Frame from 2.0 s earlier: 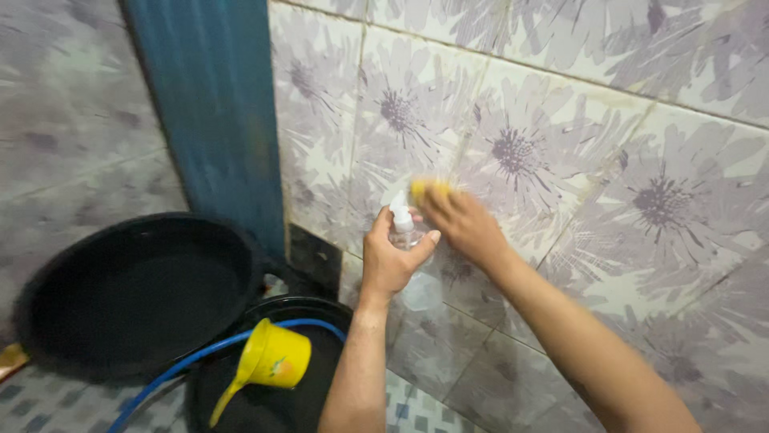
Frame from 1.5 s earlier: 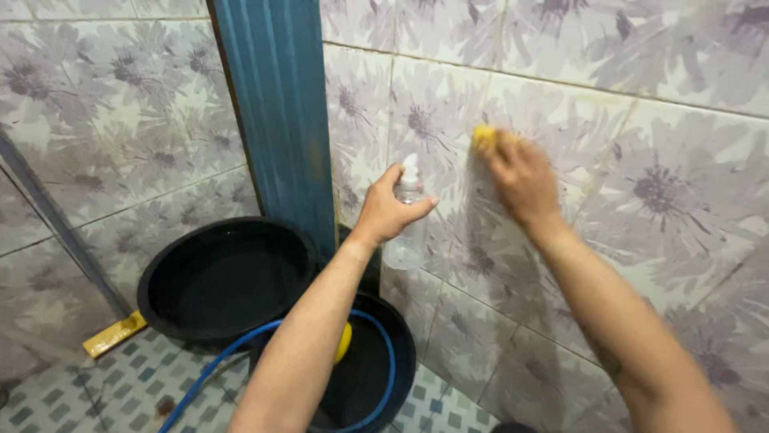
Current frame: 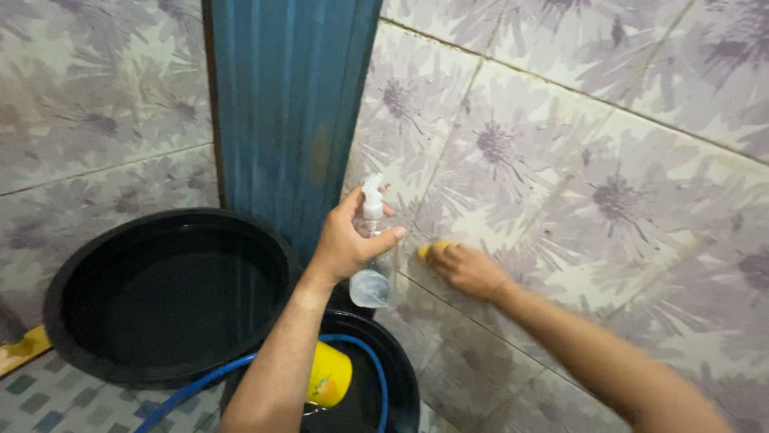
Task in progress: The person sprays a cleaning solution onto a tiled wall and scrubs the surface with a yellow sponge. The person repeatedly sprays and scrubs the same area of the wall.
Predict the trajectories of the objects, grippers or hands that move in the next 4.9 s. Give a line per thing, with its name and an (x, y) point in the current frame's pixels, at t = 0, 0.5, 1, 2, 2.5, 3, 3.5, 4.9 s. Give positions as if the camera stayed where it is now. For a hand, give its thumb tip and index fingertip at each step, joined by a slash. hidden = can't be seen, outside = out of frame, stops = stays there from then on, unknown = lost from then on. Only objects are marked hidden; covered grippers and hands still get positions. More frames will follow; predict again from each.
yellow sponge: (433, 251) (485, 123) (530, 153) (639, 113) (533, 263) (511, 263) (710, 124) (660, 174)
clear plastic spray bottle: (373, 251) (391, 260) (404, 262) (417, 276) (443, 296) (446, 293) (447, 294) (452, 290)
left hand: (401, 231)/(386, 188) (425, 247)/(413, 200) (437, 251)/(427, 198) (451, 273)/(445, 236) (477, 293)/(480, 244) (480, 295)/(483, 242) (479, 294)/(484, 242) (483, 293)/(488, 237)
right hand: (447, 266)/(429, 251) (496, 159)/(483, 135) (545, 178)/(538, 159) (633, 149)/(633, 130) (557, 276)/(541, 254) (535, 289)/(522, 272) (691, 155)/(701, 138) (663, 200)/(669, 184)

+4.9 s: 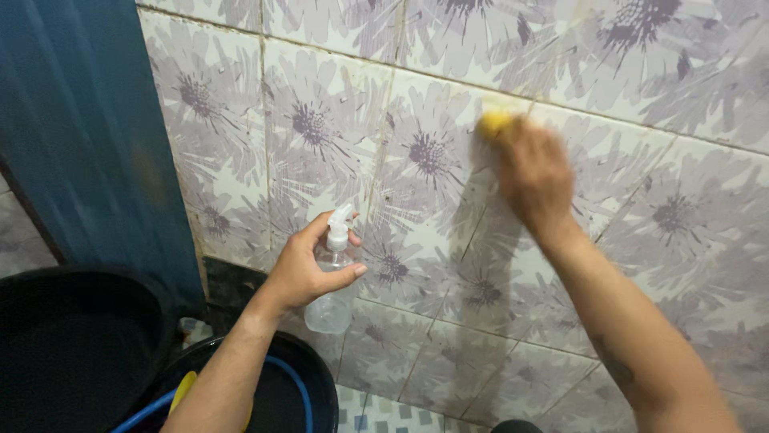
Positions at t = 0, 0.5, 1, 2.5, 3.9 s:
yellow sponge: (496, 124) (413, 249) (390, 154) (292, 157) (395, 192)
clear plastic spray bottle: (332, 278) (332, 278) (325, 263) (269, 229) (296, 243)
left hand: (362, 272)/(357, 216) (362, 270)/(356, 216) (351, 252)/(339, 200) (294, 204)/(270, 160) (330, 233)/(313, 181)
right hand: (503, 147)/(504, 132) (420, 270)/(406, 253) (403, 190)/(387, 163) (298, 183)/(279, 160) (410, 206)/(394, 193)

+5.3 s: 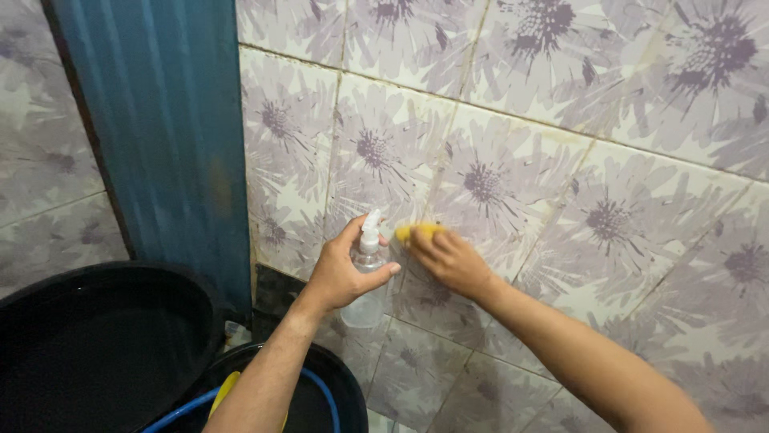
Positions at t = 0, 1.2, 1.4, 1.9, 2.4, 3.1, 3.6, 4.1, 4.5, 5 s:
yellow sponge: (416, 232) (405, 104) (367, 165) (379, 84) (437, 97) (491, 172) (457, 306) (510, 236) (502, 231) (507, 230)
clear plastic spray bottle: (365, 277) (321, 246) (321, 254) (314, 253) (320, 257) (367, 276) (407, 292) (461, 295) (493, 288) (525, 279)
left hand: (395, 270)/(379, 220) (348, 230)/(324, 196) (348, 233)/(327, 211) (343, 235)/(324, 202) (347, 243)/(333, 218) (389, 268)/(378, 213) (424, 286)/(422, 231) (482, 296)/(479, 236) (516, 271)/(498, 223) (490, 234)/(500, 223)
right hand: (434, 244)/(412, 227) (416, 141)/(397, 112) (389, 187)/(365, 165) (387, 117)/(378, 93) (438, 135)/(434, 115) (494, 204)/(490, 185) (470, 326)/(457, 303) (518, 258)/(521, 239) (519, 265)/(510, 248) (510, 308)/(535, 248)

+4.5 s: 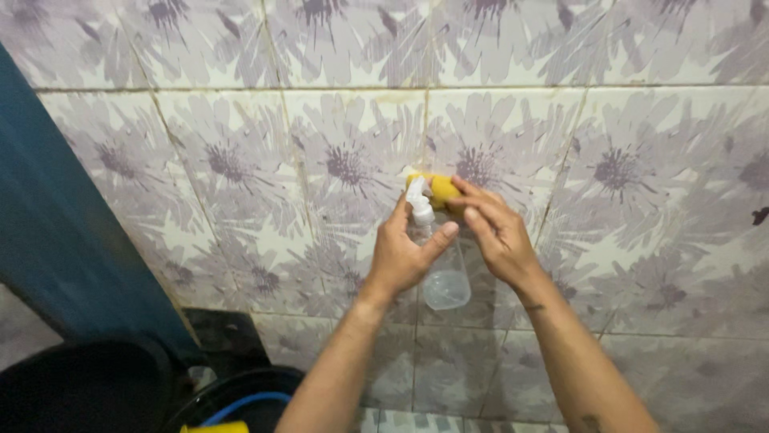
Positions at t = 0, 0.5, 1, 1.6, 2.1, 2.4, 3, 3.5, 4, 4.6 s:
yellow sponge: (435, 189) (438, 187) (396, 112) (372, 177) (359, 186) (324, 83) (355, 88) (357, 75) (379, 72) (270, 62)
clear plastic spray bottle: (439, 253) (471, 231) (509, 210) (506, 193) (489, 199) (479, 213) (487, 205) (509, 195) (500, 187) (499, 195)
left hand: (455, 230)/(428, 182) (419, 200)/(432, 179) (420, 138)/(410, 125) (377, 186)/(369, 167) (360, 197)/(347, 171) (335, 115)/(314, 82) (368, 119)/(355, 91) (374, 100)/(366, 77) (378, 80)/(370, 73) (300, 74)/(297, 85)
right hand: (462, 218)/(450, 202) (462, 266)/(475, 194) (527, 240)/(505, 159) (520, 213)/(508, 133) (499, 213)/(475, 150) (493, 222)/(462, 168) (501, 213)/(471, 158) (523, 200)/(494, 148) (515, 196)/(487, 141) (514, 203)/(487, 148)

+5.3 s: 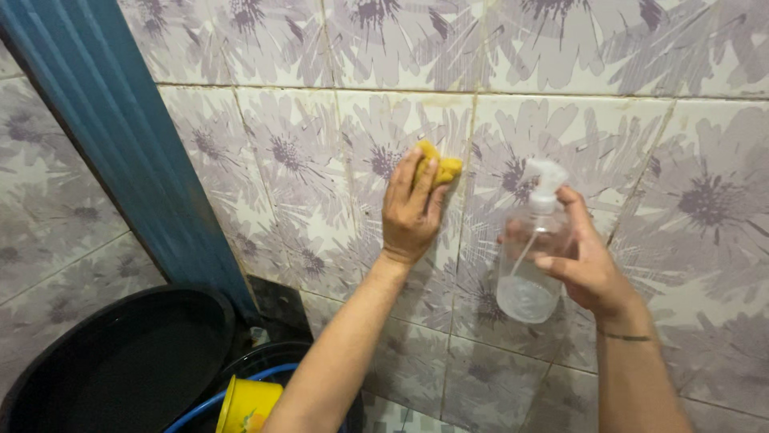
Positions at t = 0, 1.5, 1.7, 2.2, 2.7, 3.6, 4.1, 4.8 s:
yellow sponge: (437, 165) (380, 164) (395, 156) (377, 126) (413, 129) (440, 264) (434, 138) (426, 159)
clear plastic spray bottle: (533, 250) (462, 270) (465, 270) (511, 263) (513, 262) (518, 252) stops
left hand: (442, 186)/(432, 160) (386, 182)/(365, 159) (412, 175)/(385, 148) (392, 139)/(379, 126) (423, 153)/(409, 151) (445, 270)/(441, 256) (435, 160)/(427, 150) (424, 173)/(420, 165)
right hand: (540, 258)/(538, 191) (455, 272)/(450, 220) (456, 274)/(451, 224) (508, 272)/(497, 200) (512, 271)/(498, 197) (516, 251)/(519, 182) (516, 233)/(515, 177) (525, 236)/(514, 179)

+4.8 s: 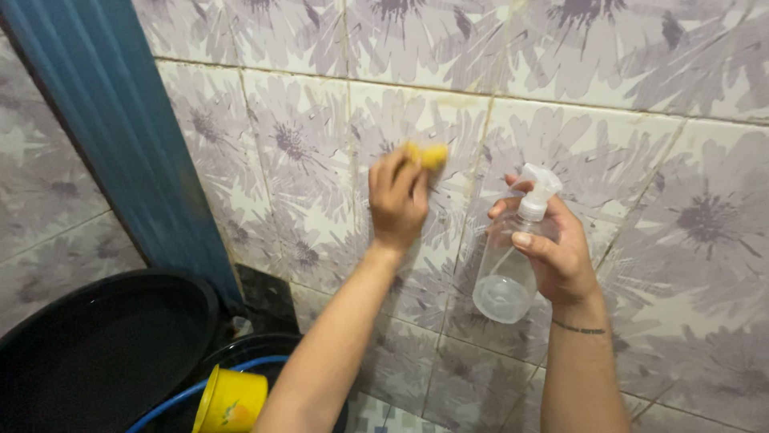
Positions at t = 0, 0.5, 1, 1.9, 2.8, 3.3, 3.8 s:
yellow sponge: (425, 156) (394, 106) (389, 86) (409, 247) (428, 245) (439, 268) (491, 227)
clear plastic spray bottle: (514, 255) (514, 256) (510, 262) (502, 276) (501, 382) (497, 379) (507, 388)
left hand: (423, 170)/(419, 161) (391, 128)/(386, 123) (390, 107)/(384, 105) (408, 253)/(405, 247) (429, 263)/(423, 254) (443, 283)/(440, 273) (486, 251)/(484, 238)
right hand: (520, 239)/(511, 182) (518, 241)/(509, 185) (515, 243)/(504, 189) (515, 233)/(497, 208) (504, 346)/(498, 320) (502, 348)/(506, 334) (520, 353)/(525, 332)

